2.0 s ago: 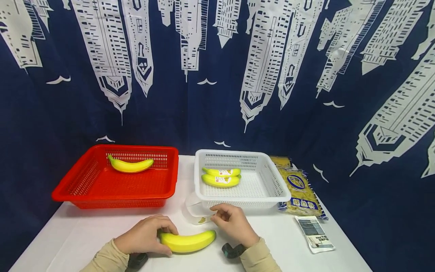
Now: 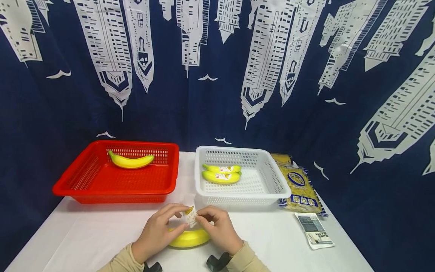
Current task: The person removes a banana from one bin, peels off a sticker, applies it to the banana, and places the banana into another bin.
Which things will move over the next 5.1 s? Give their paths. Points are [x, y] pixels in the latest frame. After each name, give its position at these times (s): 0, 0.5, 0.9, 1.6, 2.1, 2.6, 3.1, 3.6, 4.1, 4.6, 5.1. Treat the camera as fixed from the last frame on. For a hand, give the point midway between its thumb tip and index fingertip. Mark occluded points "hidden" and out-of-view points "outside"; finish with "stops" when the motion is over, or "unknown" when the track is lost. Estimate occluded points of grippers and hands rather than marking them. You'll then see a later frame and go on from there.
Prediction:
white sticker backing strip: [191, 216] [188, 216] [189, 220] [190, 219] [193, 219] [198, 215] [199, 210] [200, 209] [201, 208] [205, 207] [206, 209]
left hand: [193, 218] [192, 215] [193, 220] [195, 220] [194, 221] [193, 223] [192, 224] [191, 221] [189, 223] [187, 220] [183, 213]
right hand: [199, 217] [198, 221] [200, 218] [199, 220] [200, 222] [200, 222] [203, 218] [209, 213] [211, 210] [220, 207] [222, 207]

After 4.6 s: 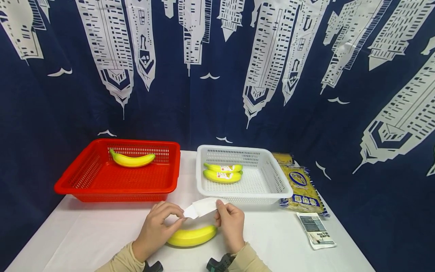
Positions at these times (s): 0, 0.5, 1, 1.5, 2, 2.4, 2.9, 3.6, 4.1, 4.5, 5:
banana picture sticker: [190, 213] [190, 219] [188, 211] [187, 216] [191, 222] [191, 223] [191, 228] [189, 235] [188, 236] [189, 234] [191, 232]
left hand: [188, 219] [184, 213] [184, 215] [187, 217] [190, 221] [189, 220] [190, 225] [187, 235] stops
right hand: [221, 207] [223, 206] [220, 205] [223, 209] [201, 216] [201, 219] [200, 224] [199, 233] [197, 237] [198, 236] [199, 231]

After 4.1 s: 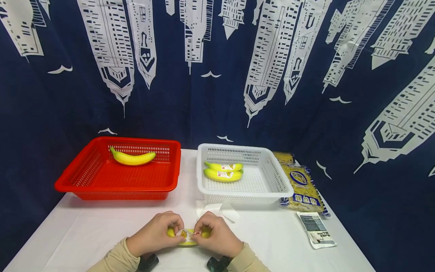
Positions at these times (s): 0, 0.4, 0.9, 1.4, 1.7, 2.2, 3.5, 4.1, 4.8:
yellow banana: [189, 237] [189, 237] [190, 236] [189, 237] [189, 236] [188, 236] [192, 236] [213, 233] [224, 175]
banana picture sticker: [189, 235] [190, 233] [191, 230] [189, 234] [188, 233] [189, 236] [194, 235] [216, 232] [224, 172]
left hand: [187, 236] [188, 235] [189, 234] [191, 236] [191, 234] [193, 236] [197, 193] [207, 191] [206, 192]
right hand: [198, 236] [199, 235] [199, 229] [198, 235] [198, 234] [198, 236] [207, 237] [229, 234] [237, 173]

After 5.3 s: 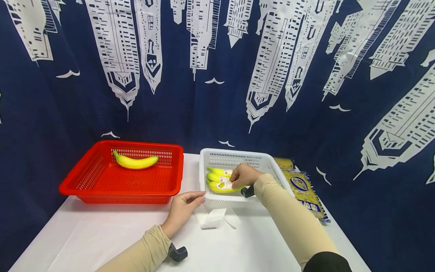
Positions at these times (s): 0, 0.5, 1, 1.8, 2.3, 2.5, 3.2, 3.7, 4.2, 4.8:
yellow banana: [135, 163] [135, 163] [135, 163] [135, 163] [135, 163] [135, 163] [140, 165] [141, 169] stops
left hand: [210, 196] [210, 196] [210, 196] [182, 159] [147, 140] [143, 145] [143, 166] [145, 171] [144, 173] [148, 171]
right hand: [238, 187] [240, 190] [240, 187] [219, 171] [182, 189] [178, 193] stops

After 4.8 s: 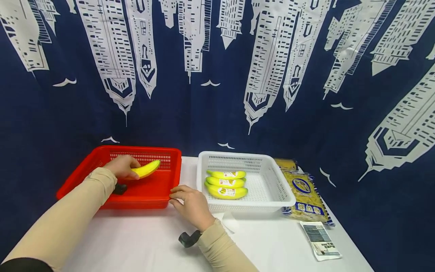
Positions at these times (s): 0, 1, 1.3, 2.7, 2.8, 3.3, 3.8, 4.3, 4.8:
yellow banana: [141, 172] [184, 237] [190, 252] stops
white sticker backing strip: [226, 221] [226, 221] [226, 221] [200, 224] [199, 226] [201, 218] [199, 224] [201, 220] [196, 219]
left hand: [146, 175] [187, 238] [194, 252] [198, 222] [197, 220] [191, 230] [196, 224] [192, 225] [190, 220]
right hand: [174, 198] [209, 220] [217, 238] [208, 227] [204, 232] [218, 216] [200, 230] [219, 219] [216, 218]

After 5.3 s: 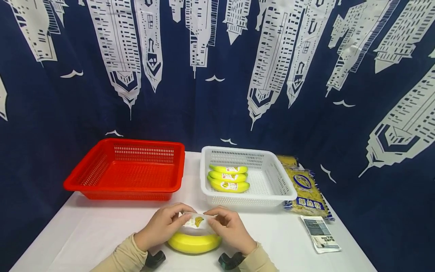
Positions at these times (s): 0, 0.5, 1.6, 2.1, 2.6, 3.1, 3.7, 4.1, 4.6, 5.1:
white sticker backing strip: [198, 222] [201, 218] [198, 226] [197, 227] [198, 227] [198, 228] [198, 226] [197, 226] [211, 215] [214, 217]
banana picture sticker: [196, 222] [195, 210] [200, 219] [200, 219] [200, 218] [201, 219] [200, 218] [199, 219] [195, 208] [197, 207]
left hand: [198, 216] [198, 213] [202, 221] [203, 223] [202, 223] [201, 222] [202, 224] [198, 221] [189, 211] [188, 212]
right hand: [211, 219] [210, 218] [204, 225] [204, 226] [203, 226] [204, 225] [204, 228] [205, 226] [222, 212] [229, 208]

